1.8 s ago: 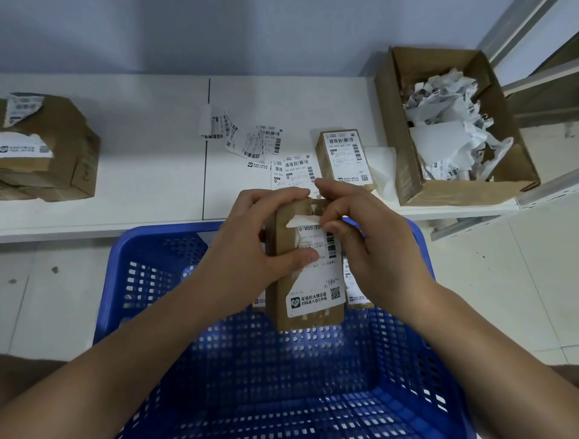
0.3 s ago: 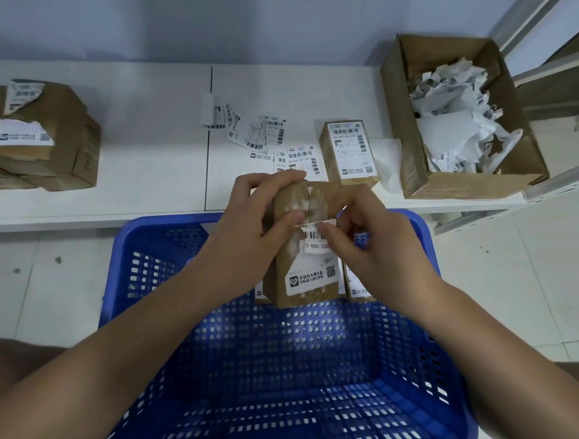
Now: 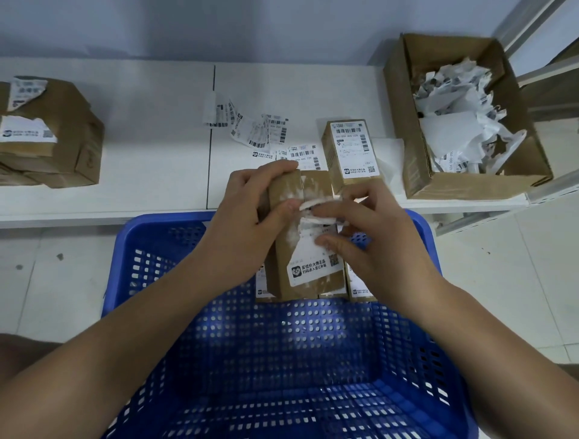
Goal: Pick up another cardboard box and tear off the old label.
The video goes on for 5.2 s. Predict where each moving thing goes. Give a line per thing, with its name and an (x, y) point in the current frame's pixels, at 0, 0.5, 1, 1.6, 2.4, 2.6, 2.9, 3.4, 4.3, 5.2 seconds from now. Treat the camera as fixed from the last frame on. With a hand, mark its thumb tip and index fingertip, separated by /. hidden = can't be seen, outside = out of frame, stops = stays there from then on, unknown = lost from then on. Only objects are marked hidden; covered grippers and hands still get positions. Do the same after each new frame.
small brown cardboard box: (305, 235) (289, 215) (301, 226) (284, 206) (291, 208) (294, 203) (309, 203) (323, 203) (327, 220) (285, 208)
torn old shipping label: (313, 249) (301, 246) (311, 253) (289, 245) (302, 241) (302, 241) (314, 249) (334, 267) (445, 154) hidden
left hand: (294, 197)/(298, 160) (274, 178)/(273, 142) (289, 189)/(293, 152) (282, 191)/(269, 138) (289, 188)/(273, 141) (288, 184)/(272, 135) (303, 186)/(286, 132) (312, 179)/(293, 121) (326, 203)/(318, 150) (285, 194)/(268, 143)
right hand: (324, 234)/(319, 213) (324, 234)/(319, 235) (319, 247)/(317, 229) (311, 243)/(306, 239) (318, 238)/(309, 222) (321, 238)/(320, 232) (335, 257)/(336, 259) (361, 278)/(365, 279) (448, 150)/(443, 148) (248, 271)/(300, 174)

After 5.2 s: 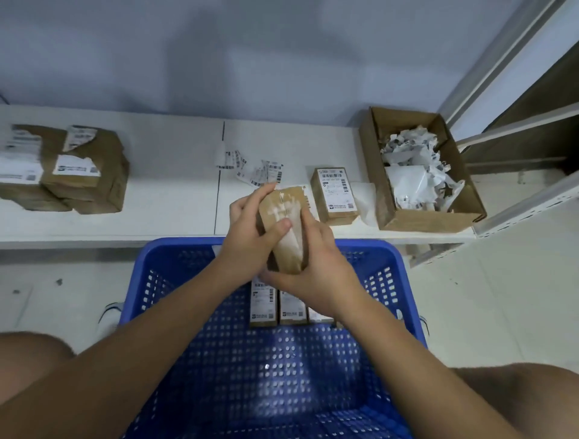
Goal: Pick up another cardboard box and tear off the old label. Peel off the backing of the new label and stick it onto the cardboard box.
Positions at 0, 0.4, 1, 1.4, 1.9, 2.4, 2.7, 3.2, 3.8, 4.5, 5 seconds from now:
small brown cardboard box: (286, 229) (249, 206) (208, 189) (215, 197) stops
new white shipping label: (252, 174) (252, 174) (252, 174) (252, 174) (265, 162) (295, 273) (303, 260) (289, 216) (298, 212) (309, 196) (301, 198)
left hand: (286, 218)/(275, 182) (233, 229)/(226, 196) (217, 217)/(214, 193) (241, 228)/(238, 205) (252, 222)/(247, 203) (289, 266)/(299, 231) (287, 256)/(293, 250) (283, 225)/(285, 196) (297, 242)/(301, 196) (301, 228)/(299, 221) (292, 229)/(294, 218)
right hand: (260, 272)/(297, 204) (240, 228)/(271, 186) (211, 210)/(224, 178) (261, 179)/(265, 166) (287, 167)/(285, 154) (312, 261)/(300, 246) (308, 241)/(304, 225) (297, 244)/(307, 187) (306, 236)/(305, 210) (310, 229)/(318, 197) (308, 237)/(309, 216)

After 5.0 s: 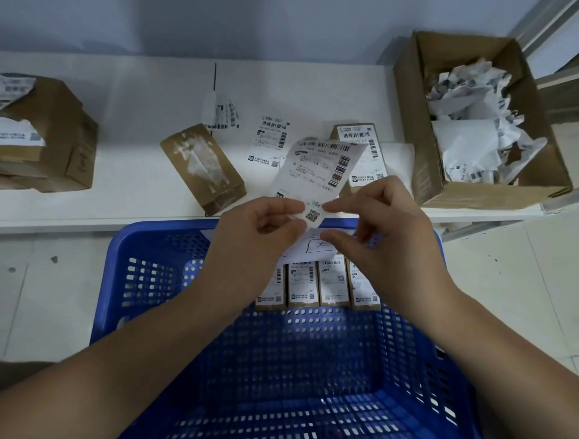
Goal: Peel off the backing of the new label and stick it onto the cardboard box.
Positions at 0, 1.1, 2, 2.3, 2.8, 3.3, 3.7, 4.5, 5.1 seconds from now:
new white shipping label: (314, 178) (321, 191) (319, 197) (318, 197) (318, 216) (325, 195) (317, 197) (322, 205) (333, 216)
left hand: (301, 223)/(304, 207) (307, 228)/(293, 236) (300, 236)/(302, 241) (303, 235)/(315, 233) (301, 226)/(314, 222) (314, 228)/(312, 223) (304, 226)/(318, 226) (301, 226)/(318, 218) (299, 230)/(310, 226)
right hand: (324, 235)/(326, 204) (314, 242)/(313, 223) (325, 223)/(325, 227) (333, 217)/(332, 223) (334, 216)/(318, 202) (329, 228)/(323, 216) (334, 216)/(329, 212) (346, 207)/(345, 207) (328, 247)/(315, 202)

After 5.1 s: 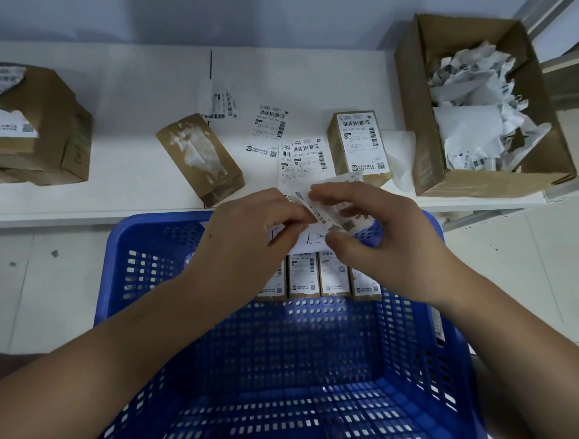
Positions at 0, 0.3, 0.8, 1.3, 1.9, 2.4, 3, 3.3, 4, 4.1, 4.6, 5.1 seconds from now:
new white shipping label: (333, 204) (331, 205) (327, 196) (335, 223) (337, 218) (336, 216) (332, 201) (317, 235) (323, 231) (325, 230) (330, 205) (311, 217)
white label backing paper: hidden hidden hidden hidden hidden hidden hidden hidden hidden hidden (312, 210) (300, 221)
left hand: (299, 219)/(309, 215) (305, 228)/(317, 221) (320, 227)/(322, 222) (304, 212)/(325, 202) (303, 210)/(324, 200) (302, 217)/(303, 213) (301, 207)/(297, 204) (291, 208)/(290, 206) (309, 218)/(303, 223) (306, 217)/(303, 223) (289, 204)/(307, 206) (292, 203)/(310, 196)
right hand: (328, 235)/(314, 191) (320, 231)/(316, 197) (334, 212)/(324, 199) (339, 198)/(330, 197) (340, 192)/(339, 198) (345, 191)/(338, 194) (330, 212)/(318, 195) (315, 232)/(305, 195) (328, 208)/(324, 211) (329, 206)/(327, 214) (356, 175)/(353, 188) (325, 223)/(307, 191)

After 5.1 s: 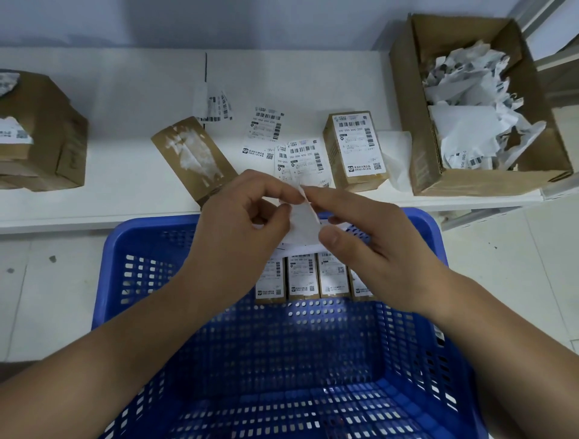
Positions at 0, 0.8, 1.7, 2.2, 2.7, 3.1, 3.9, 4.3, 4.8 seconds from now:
new white shipping label: (306, 219) (329, 195) (353, 188) (379, 179) (457, 202) outside outside outside (305, 222)
white label backing paper: (295, 224) (303, 206) (295, 196) (295, 190) (340, 209) (369, 186) (462, 91) (456, 89) (456, 89)
left hand: (287, 206)/(305, 198) (283, 212)/(300, 227) (288, 199)/(299, 177) (276, 192)/(288, 174) (313, 212)/(329, 198) (343, 182)/(357, 158) (459, 83)/(443, 69) (483, 59)/(448, 74) (291, 216)/(316, 191)
right hand: (319, 226)/(302, 193) (335, 195)/(332, 190) (356, 184)/(385, 206) (396, 172)/(397, 183) (482, 197)/(482, 206) outside outside outside (334, 259)/(322, 240)

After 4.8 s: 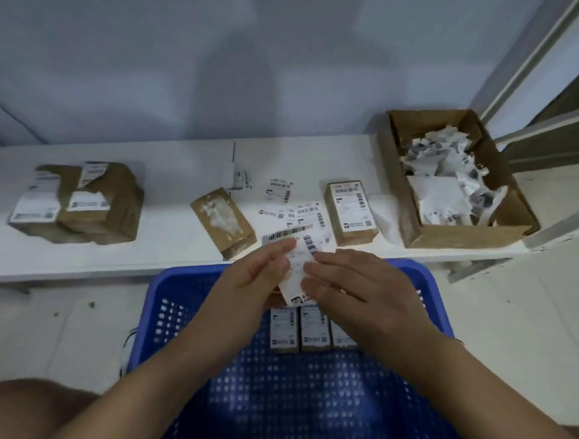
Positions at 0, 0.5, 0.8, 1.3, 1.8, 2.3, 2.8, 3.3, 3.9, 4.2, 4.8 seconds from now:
small brown cardboard box: (223, 224) (223, 224) (223, 224) (223, 224) (223, 224) (224, 222) (254, 243) (283, 273) (284, 255) (283, 258) (285, 259)
new white shipping label: (295, 263) (268, 231) (291, 253) (300, 261) (324, 256) (327, 263) (314, 245) (316, 242) (291, 259) stops
left hand: (284, 258)/(302, 241) (274, 264)/(264, 208) (295, 290)/(288, 216) (298, 302)/(286, 216) (266, 237)/(258, 211) (245, 210)/(196, 198) (290, 264)/(236, 188) (297, 246)/(274, 197) (270, 223)/(268, 206) (272, 231)/(268, 211) (262, 217)/(270, 213)
right hand: (317, 291)/(308, 277) (297, 280)/(299, 278) (317, 263)/(309, 240) (312, 270)/(302, 239) (331, 271)/(324, 229) (333, 276)/(326, 234) (325, 264)/(320, 215) (327, 266)/(321, 216) (305, 272)/(298, 229) (301, 277)/(294, 231) (301, 279)/(292, 232)

